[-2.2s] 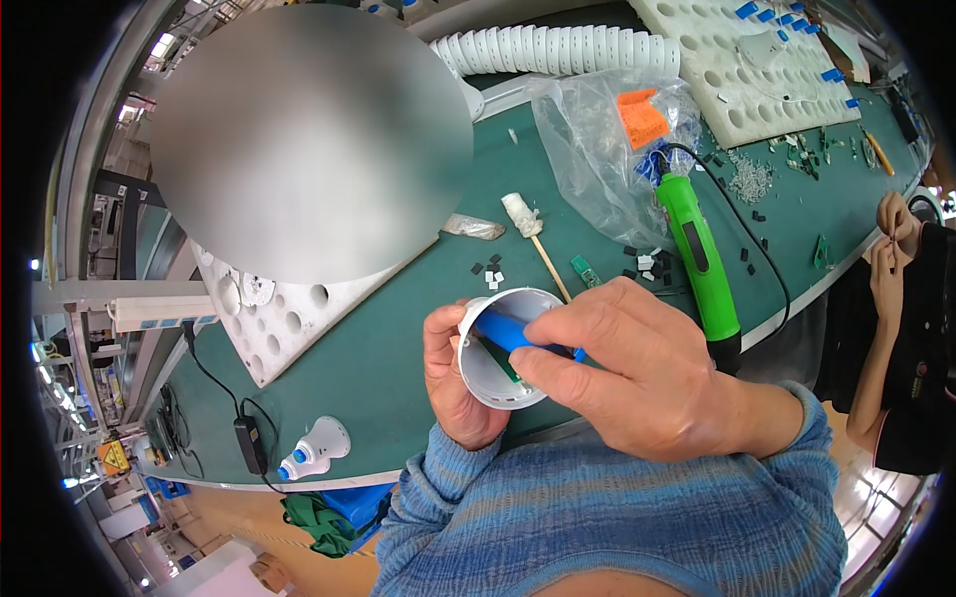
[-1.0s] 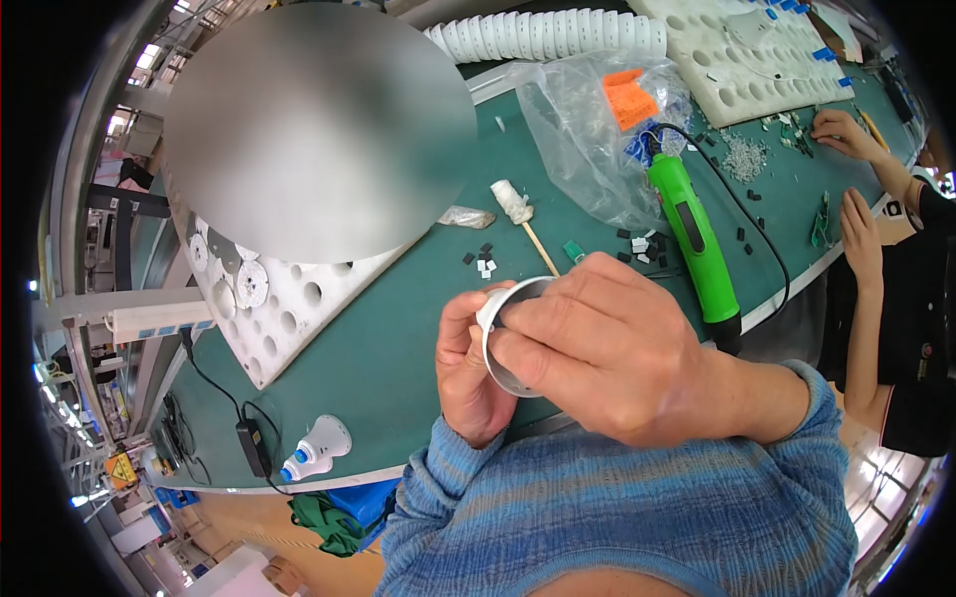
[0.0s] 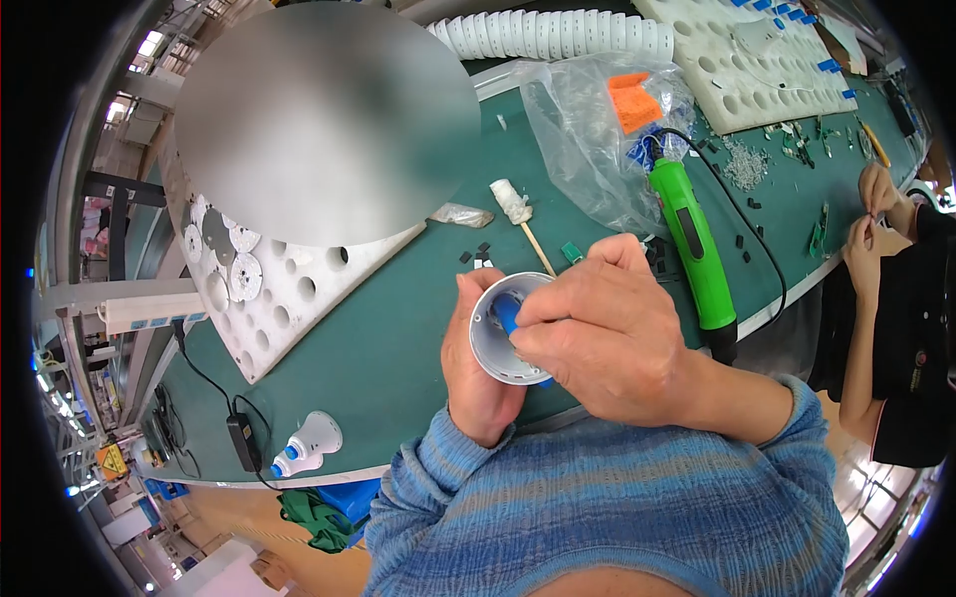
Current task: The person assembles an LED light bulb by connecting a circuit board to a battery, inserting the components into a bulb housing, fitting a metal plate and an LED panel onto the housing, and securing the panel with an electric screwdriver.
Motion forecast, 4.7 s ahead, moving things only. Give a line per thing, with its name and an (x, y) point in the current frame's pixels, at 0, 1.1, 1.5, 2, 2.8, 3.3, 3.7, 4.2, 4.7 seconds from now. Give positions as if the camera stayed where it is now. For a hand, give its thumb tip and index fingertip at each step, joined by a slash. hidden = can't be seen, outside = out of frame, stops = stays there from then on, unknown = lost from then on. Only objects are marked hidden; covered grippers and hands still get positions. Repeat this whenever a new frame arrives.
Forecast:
white bulb housing: (511, 330) (524, 368) (521, 370) (529, 354) (579, 348) (542, 341) (547, 347) (554, 354) (556, 359)
blue battery with wired circuit board: (508, 312) (536, 378) (536, 376) (535, 359) hidden hidden (552, 354) (562, 357) (547, 351)
left hand: (455, 282)/(507, 289) (446, 315)/(507, 310) (442, 321)/(503, 320) (450, 305)/(508, 304) (523, 297)/(552, 313) (482, 287)/(530, 307) (489, 296)/(532, 305) (498, 299)/(536, 308) (521, 296)/(530, 298)
right hand: (541, 352)/(541, 342) (539, 397)/(504, 317) (537, 399)/(507, 319) (536, 375)/(510, 303) (579, 356)/(557, 292) (534, 357)/(517, 291) (536, 367)/(523, 296) (542, 380)/(521, 306) (560, 373)/(519, 308)

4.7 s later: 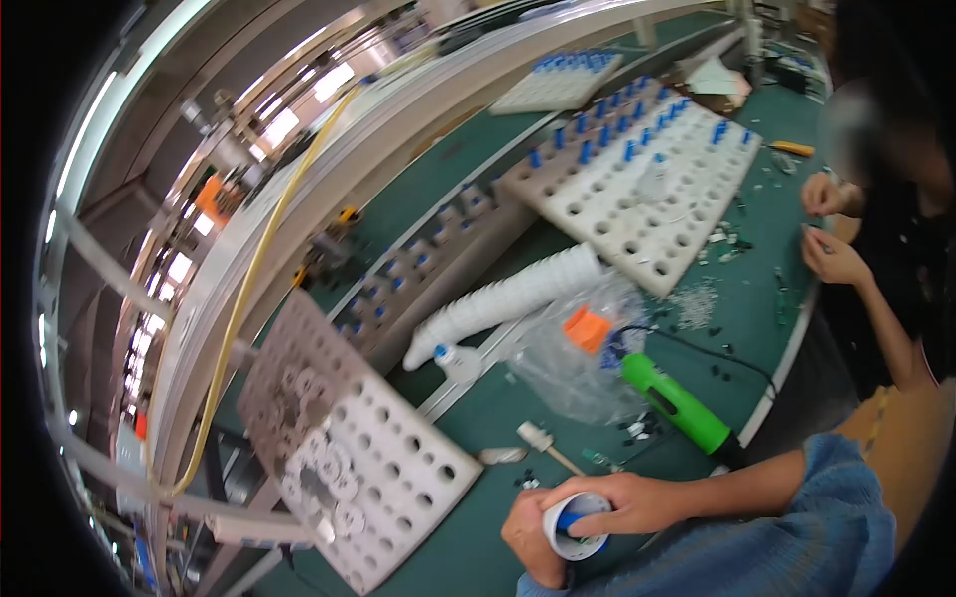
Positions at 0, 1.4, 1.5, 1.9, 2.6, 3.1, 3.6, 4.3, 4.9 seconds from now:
white bulb housing: (577, 525) (570, 517) (569, 517) (565, 511) (564, 443) (575, 478) (559, 430) (571, 445) (573, 441)
blue battery with wired circuit board: (569, 522) (558, 515) (557, 515) (552, 508) hidden hidden hidden hidden hidden
left hand: (543, 497)/(556, 496) (526, 501)/(560, 489) (527, 500)/(559, 491) (511, 489)/(548, 488) (483, 454)/(541, 444) (524, 461)/(561, 469) (502, 440)/(559, 440) (529, 436)/(570, 446) (531, 432)/(572, 444)
right hand: (573, 531)/(541, 504) (559, 528)/(537, 505) (559, 526)/(536, 503) (551, 518)/(533, 497) (581, 420)/(544, 441) (566, 469)/(552, 461) (571, 403)/(549, 439) (570, 428)/(564, 442) (569, 427)/(564, 438)

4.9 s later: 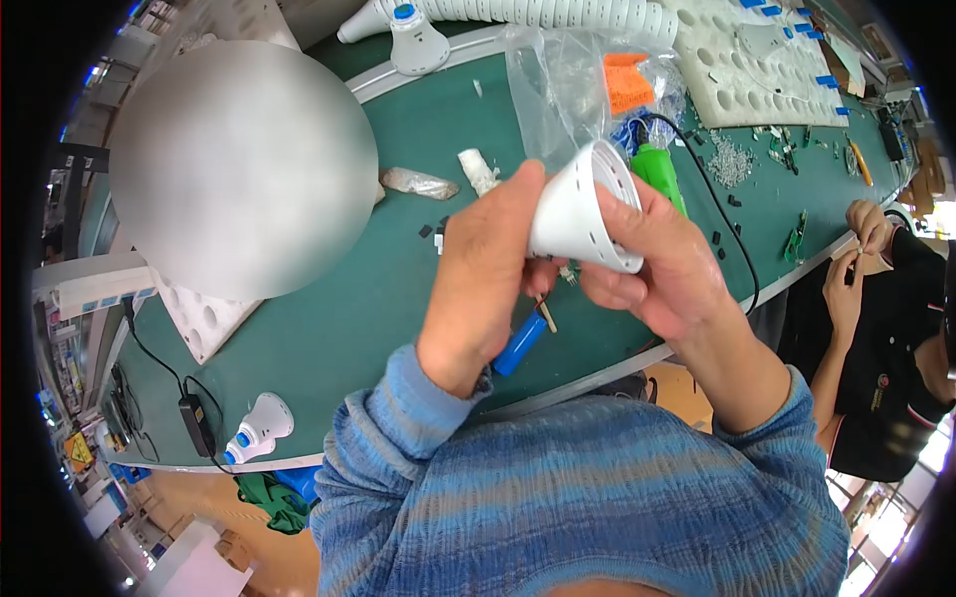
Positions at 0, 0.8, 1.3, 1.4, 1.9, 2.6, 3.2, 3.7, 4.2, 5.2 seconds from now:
white bulb housing: (586, 210) (587, 192) (592, 192) (585, 199) (587, 214) (576, 227) (495, 259) (743, 185) (814, 195) (816, 201)
left hand: (521, 159)/(568, 213) (475, 138)/(570, 208) (501, 149)/(573, 211) (510, 154)/(572, 215) (529, 174)/(570, 219) (499, 205)/(562, 218) (477, 268)/(529, 222) (726, 186)/(753, 176) (801, 196)/(792, 175) (809, 204)/(799, 188)
right hand: (610, 184)/(570, 196) (627, 165)/(579, 200) (626, 165)/(575, 196) (624, 169)/(577, 201) (610, 189)/(569, 203) (633, 173)/(582, 228) (610, 308)/(603, 251) (767, 341)/(823, 292) (809, 278)/(829, 241) (811, 256)/(829, 233)

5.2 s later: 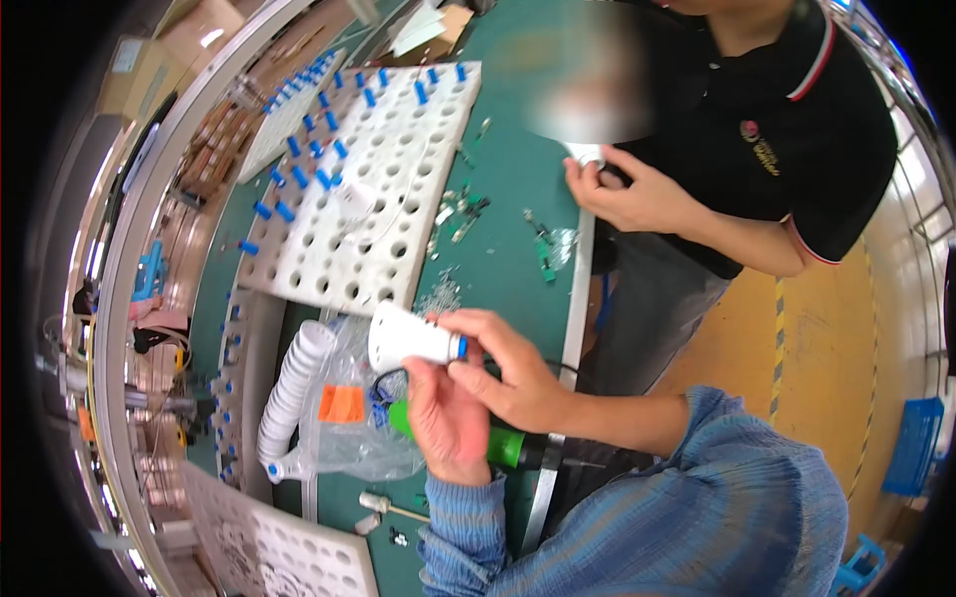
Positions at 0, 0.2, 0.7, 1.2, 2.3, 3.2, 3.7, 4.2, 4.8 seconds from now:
white bulb housing: (411, 340) (407, 346) (381, 371) (366, 426) (349, 478) (367, 536) (372, 556) (372, 570) (373, 581)
blue battery with wired circuit board: hidden hidden hidden hidden hidden (370, 534) (378, 558) (379, 570) (378, 580)
left hand: (405, 362)/(421, 321) (399, 370)/(417, 327) (370, 401)/(391, 349) (347, 456)/(374, 399) (333, 511)/(352, 429) (406, 542)/(356, 496) (399, 567)/(346, 532) (406, 568)/(345, 561) (402, 572)/(353, 582)
right hand: (460, 368)/(449, 323) (455, 374)/(443, 329) (447, 367)/(428, 335) (445, 404)/(424, 372) (468, 427)/(457, 414) (461, 360)/(448, 333) (495, 586)/(434, 585) (404, 513)/(355, 494) (409, 527)/(386, 517)

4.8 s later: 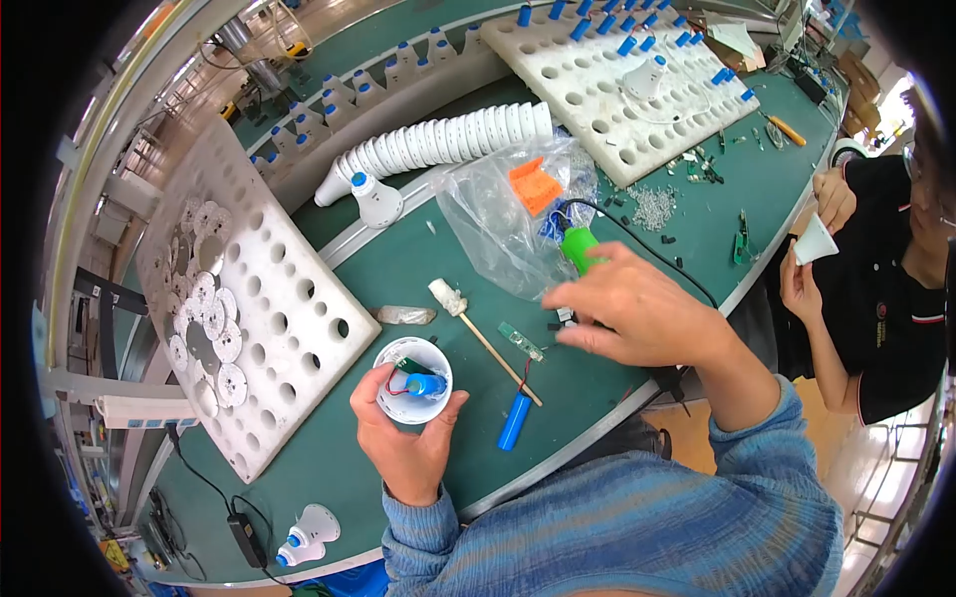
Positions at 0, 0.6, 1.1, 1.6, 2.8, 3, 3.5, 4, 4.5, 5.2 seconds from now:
white bulb housing: (412, 381) (394, 413) (393, 411) (384, 408) (517, 359) (520, 361) (536, 379) (542, 396) (537, 403) (522, 500)
blue battery with wired circuit board: (423, 384) (398, 421) (393, 418) (386, 418) (507, 365) (511, 365) (527, 377) (535, 392) (531, 395) (516, 495)
round metal-backed LED panel: hidden hidden (204, 330) (192, 321) (492, 304) (496, 312) (522, 331) (533, 354) (536, 361) (508, 460)
left hand: (465, 392)/(383, 365) (428, 425)/(365, 408) (426, 431)/(367, 405) (419, 428)/(357, 405) (533, 391)/(484, 337) (539, 391)/(491, 340) (548, 408)/(510, 351) (559, 423)/(520, 369) (554, 428)/(514, 378) (540, 521)/(496, 482)
right hand: (571, 339)/(558, 310) (395, 371)/(378, 350) (227, 329)/(214, 322) (210, 312)/(207, 305) (520, 300)/(511, 287) (527, 308)/(520, 297) (553, 327)/(547, 317) (565, 349)/(559, 342) (562, 356)/(569, 350) (530, 464)/(527, 454)

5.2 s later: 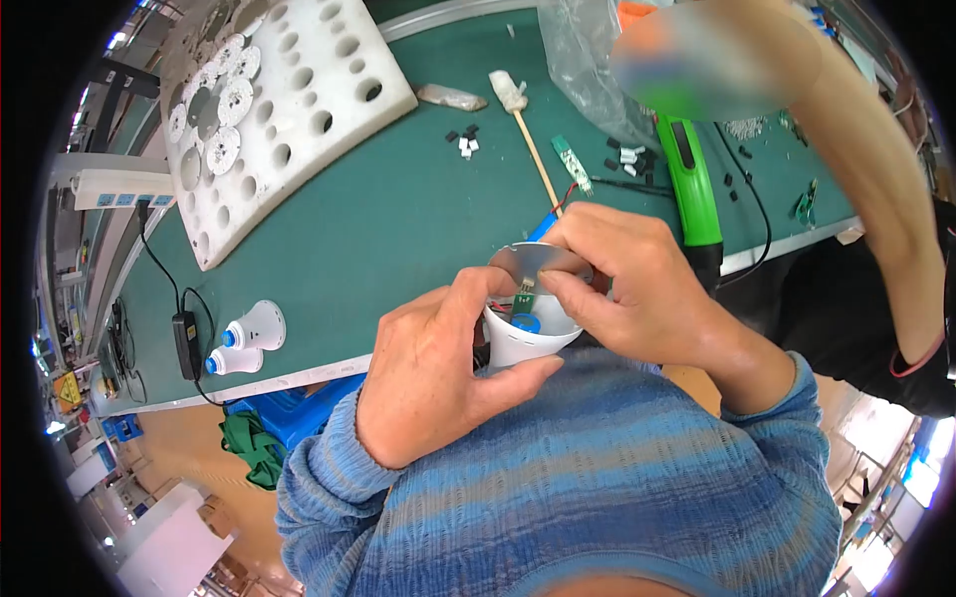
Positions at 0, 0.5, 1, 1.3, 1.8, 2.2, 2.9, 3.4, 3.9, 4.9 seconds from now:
white bulb housing: (530, 330) (570, 373) (573, 366) (571, 353) (574, 330) (566, 320) (551, 329) (564, 347) (569, 365) (313, 446)
blue battery with wired circuit board: (524, 321) (565, 365) (568, 355) (567, 342) (567, 328) (563, 321) hidden hidden hidden hidden
round metal-backed LED panel: (536, 263) (589, 311) (595, 311) (592, 300) (601, 288) (596, 291) (573, 300) (566, 338) (572, 356) (308, 444)
left hand: (541, 369)/(507, 292) (570, 410)/(554, 336) (573, 397)/(558, 330) (573, 388)/(559, 317) (562, 375)/(542, 275) (563, 370)/(535, 241) (559, 370)/(575, 258) (544, 389)/(556, 326) (552, 397)/(560, 338) (357, 449)/(283, 447)
right hand: (560, 281)/(565, 263) (612, 325)/(612, 307) (617, 324)/(627, 313) (614, 317)/(627, 309) (615, 300)/(617, 288) (611, 303)/(616, 291) (603, 341)/(602, 299) (603, 348)/(606, 302) (590, 325)/(571, 309) (226, 375)/(215, 364)

